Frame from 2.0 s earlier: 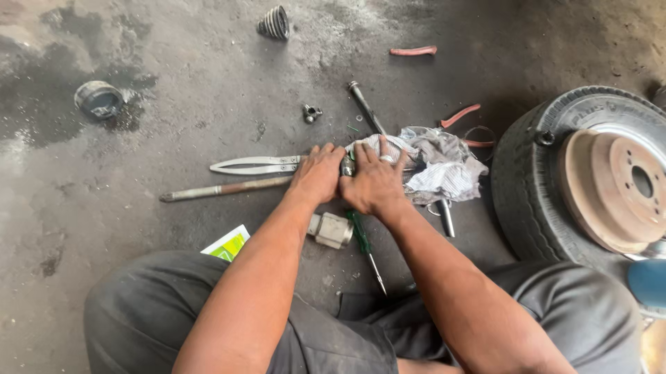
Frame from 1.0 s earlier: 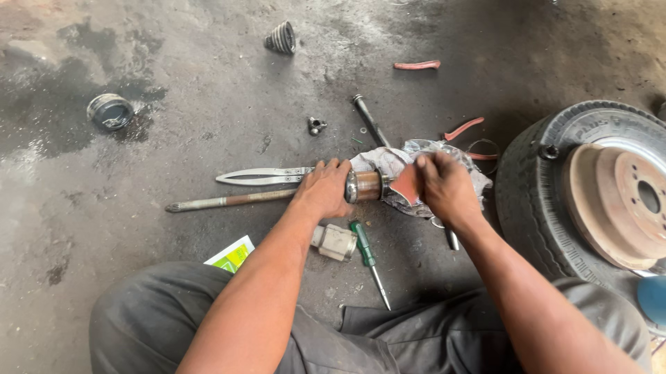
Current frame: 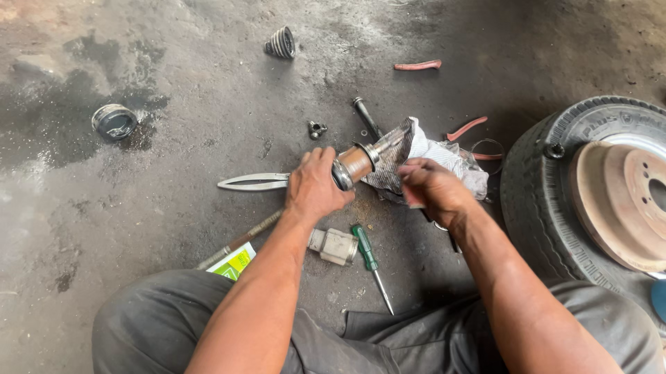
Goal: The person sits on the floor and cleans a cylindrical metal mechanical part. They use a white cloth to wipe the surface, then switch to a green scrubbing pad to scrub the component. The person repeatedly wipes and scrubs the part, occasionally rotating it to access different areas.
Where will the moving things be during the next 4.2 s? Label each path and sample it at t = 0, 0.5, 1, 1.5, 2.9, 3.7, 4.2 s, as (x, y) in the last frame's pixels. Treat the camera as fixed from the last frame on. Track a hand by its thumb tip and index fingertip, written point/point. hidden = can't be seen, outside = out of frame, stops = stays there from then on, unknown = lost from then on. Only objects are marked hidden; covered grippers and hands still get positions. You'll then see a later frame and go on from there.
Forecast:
metal axle shaft with rusty cylindrical joint: (347, 171) (351, 176) (352, 179) stops
green and red abrasive pad: (413, 194) (356, 178) (362, 175) (369, 173) hidden hidden hidden
right hand: (402, 174)/(402, 165) (355, 195)/(356, 180) (367, 192)/(364, 187) (369, 187)/(371, 173) (369, 176)/(370, 170) (360, 174)/(361, 169) (364, 173)/(369, 171)

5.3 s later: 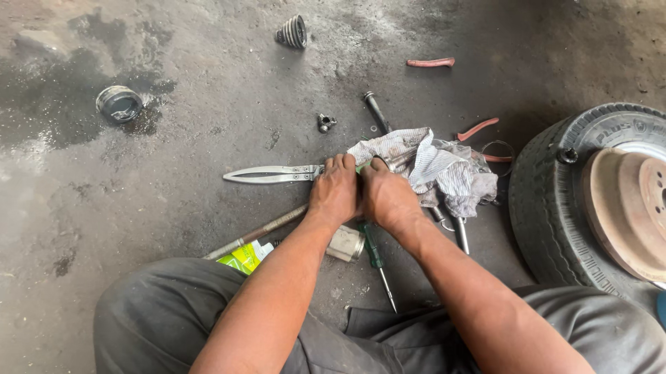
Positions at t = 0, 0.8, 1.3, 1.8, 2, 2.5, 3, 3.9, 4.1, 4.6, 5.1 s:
green and red abrasive pad: (363, 166) (369, 167) (384, 167) (368, 225) stops
white striped cloth: (439, 166) (439, 166) (439, 166) (439, 166) (425, 163) (391, 152) (373, 152) (402, 166) (430, 167) (426, 170) (430, 155)
left hand: (358, 199)/(348, 164) (356, 180)/(347, 164) (362, 197)/(347, 162) (364, 202)/(345, 160) (367, 202)/(347, 162) (357, 193)/(344, 160) (354, 186)/(342, 162) (363, 202)/(343, 160) stops
right hand: (365, 194)/(368, 180) (366, 184)/(374, 162) (391, 185)/(389, 164) (404, 206)/(424, 200) (429, 171)/(449, 159) (378, 193)/(368, 170) (363, 169)/(359, 162) (406, 201)/(395, 187) (460, 205)/(464, 204) (408, 211)/(391, 200) (422, 196)/(408, 189)

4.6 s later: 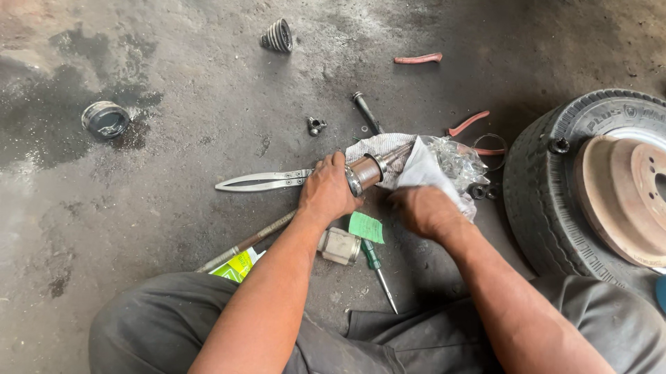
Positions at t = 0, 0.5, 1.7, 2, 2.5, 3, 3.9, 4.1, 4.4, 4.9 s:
white striped cloth: (421, 169) (424, 154) (427, 178) stops
small flat metal blade: (409, 202) (409, 202) (379, 170) hidden hidden hidden hidden hidden hidden hidden
left hand: (359, 203)/(340, 162) (360, 203)/(340, 162) (354, 197)/(339, 166) (351, 184)/(342, 163) (346, 200)/(340, 170) (352, 190)/(343, 164) (350, 201)/(339, 167) (349, 199)/(340, 166) (347, 200)/(341, 168) (346, 188)/(341, 166)
right hand: (405, 210)/(387, 200) (419, 195)/(404, 188) (373, 183)/(375, 183) (373, 183)/(373, 179) (373, 182)/(373, 177) (372, 184)/(373, 181) (372, 186)/(373, 182) (367, 186)/(372, 183) (371, 183)/(374, 179) (368, 187)/(373, 182)

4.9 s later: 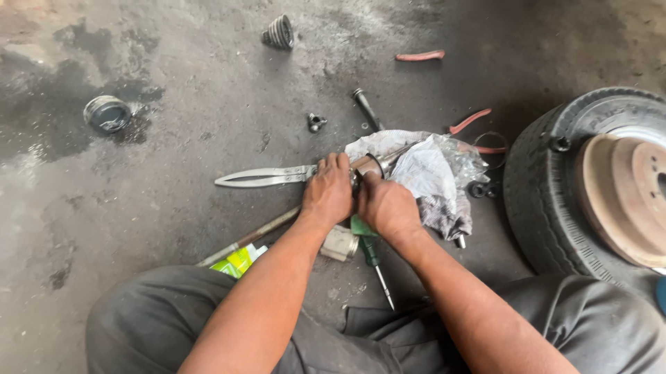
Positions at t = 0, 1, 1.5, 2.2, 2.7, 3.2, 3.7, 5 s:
left hand: (348, 186)/(342, 164) (343, 183)/(343, 164) (351, 195)/(343, 163) (351, 196)/(341, 164) (355, 185)/(344, 159) (355, 197)/(341, 159) (350, 195)/(344, 163) (343, 196)/(342, 167)

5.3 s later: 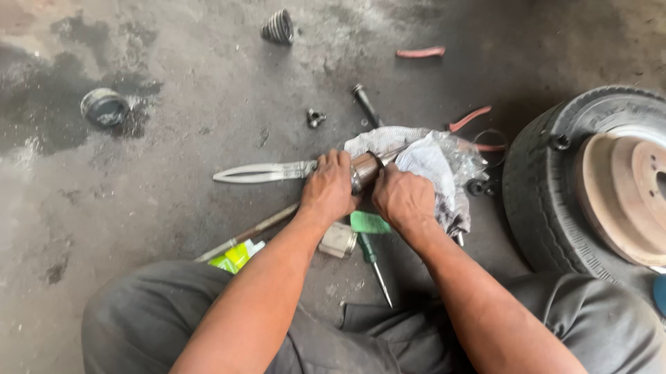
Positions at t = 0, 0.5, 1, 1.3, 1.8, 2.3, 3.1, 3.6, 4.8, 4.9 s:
green and red abrasive pad: (369, 222) (369, 222) (369, 222) (369, 222) (369, 222) (369, 222) (407, 241) (406, 170) (354, 166) (350, 166)
white striped cloth: (429, 168) (429, 168) (429, 168) (419, 171) (371, 177) (409, 163) (401, 174) stops
small flat metal blade: (383, 163) (368, 170) (420, 223) (452, 256) (452, 256) (452, 256) (452, 256) (452, 256) hidden hidden
left hand: (355, 198)/(343, 165) (355, 194)/(342, 159) (360, 195)/(340, 153) (362, 199)/(341, 156) (347, 186)/(344, 158) (359, 196)/(339, 154) (361, 198)/(339, 157) (359, 193)/(342, 159) (350, 180)/(343, 156) (355, 196)/(343, 159)
right hand: (382, 171)/(390, 177) (372, 179)/(380, 185) (394, 175)/(408, 178) (418, 195)/(437, 171) (354, 141)/(361, 139) (430, 178)/(432, 173) (412, 232)/(412, 227) (410, 171)/(416, 165) (360, 193)/(360, 144) (369, 215)/(367, 157)

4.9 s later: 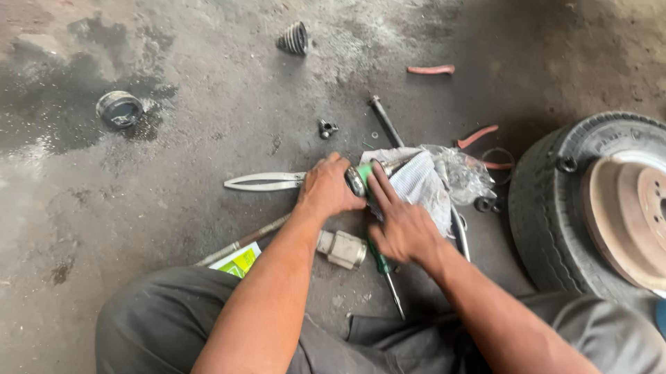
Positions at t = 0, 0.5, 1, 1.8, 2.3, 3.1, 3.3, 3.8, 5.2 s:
left hand: (359, 204)/(347, 167) (359, 200)/(345, 169) (352, 187)/(348, 161) (362, 193)/(349, 164) (347, 179)/(348, 163) (358, 197)/(344, 170) stops
right hand: (374, 223)/(373, 165) (377, 222)/(374, 163) (360, 203)/(362, 148) (373, 206)/(361, 151) (362, 203)/(354, 145) (366, 210)/(358, 154) (372, 227)/(362, 168) (374, 227)/(362, 169) (359, 208)/(356, 159)

